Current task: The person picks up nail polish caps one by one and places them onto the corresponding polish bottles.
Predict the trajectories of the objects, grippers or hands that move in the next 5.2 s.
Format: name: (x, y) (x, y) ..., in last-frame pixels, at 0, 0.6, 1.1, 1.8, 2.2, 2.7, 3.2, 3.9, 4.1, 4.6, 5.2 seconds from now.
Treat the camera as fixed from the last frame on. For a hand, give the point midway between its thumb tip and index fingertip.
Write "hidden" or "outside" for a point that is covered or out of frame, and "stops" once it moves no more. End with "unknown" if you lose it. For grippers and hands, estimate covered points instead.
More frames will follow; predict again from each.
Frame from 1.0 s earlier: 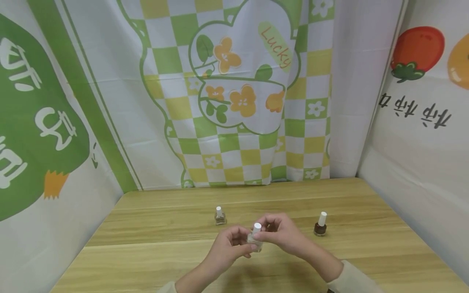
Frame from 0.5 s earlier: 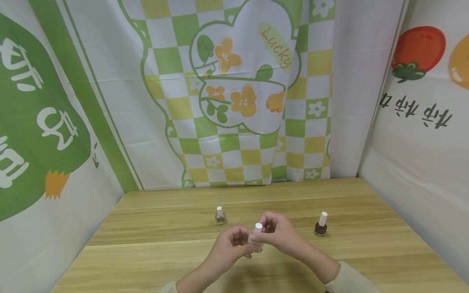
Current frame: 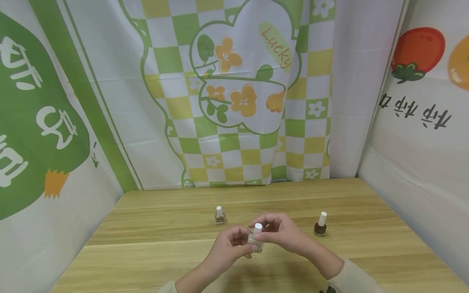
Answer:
pale nail polish bottle: (255, 243) (255, 244) (256, 246) (255, 242) (256, 243) (257, 246) (255, 239) (256, 234) (258, 233) (259, 229) (261, 229)
white nail polish cap: (258, 229) (258, 228) (258, 229) (257, 229) (258, 229) (259, 229) (258, 225) (259, 221) (260, 219) (261, 217) (263, 217)
left hand: (249, 240) (250, 239) (250, 241) (249, 240) (250, 240) (251, 241) (250, 238) (251, 232) (252, 231) (253, 227) (255, 226)
right hand: (246, 230) (247, 233) (248, 234) (246, 231) (249, 233) (249, 233) (249, 228) (249, 223) (250, 221) stops

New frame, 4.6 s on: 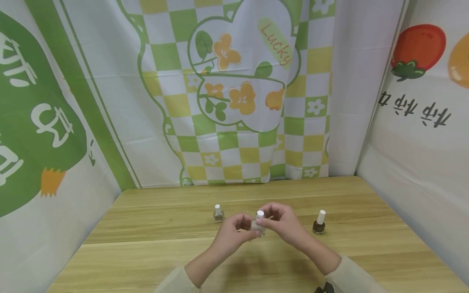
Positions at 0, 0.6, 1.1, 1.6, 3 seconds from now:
white nail polish cap: (260, 216) (262, 216) (261, 218) (261, 221) (259, 226)

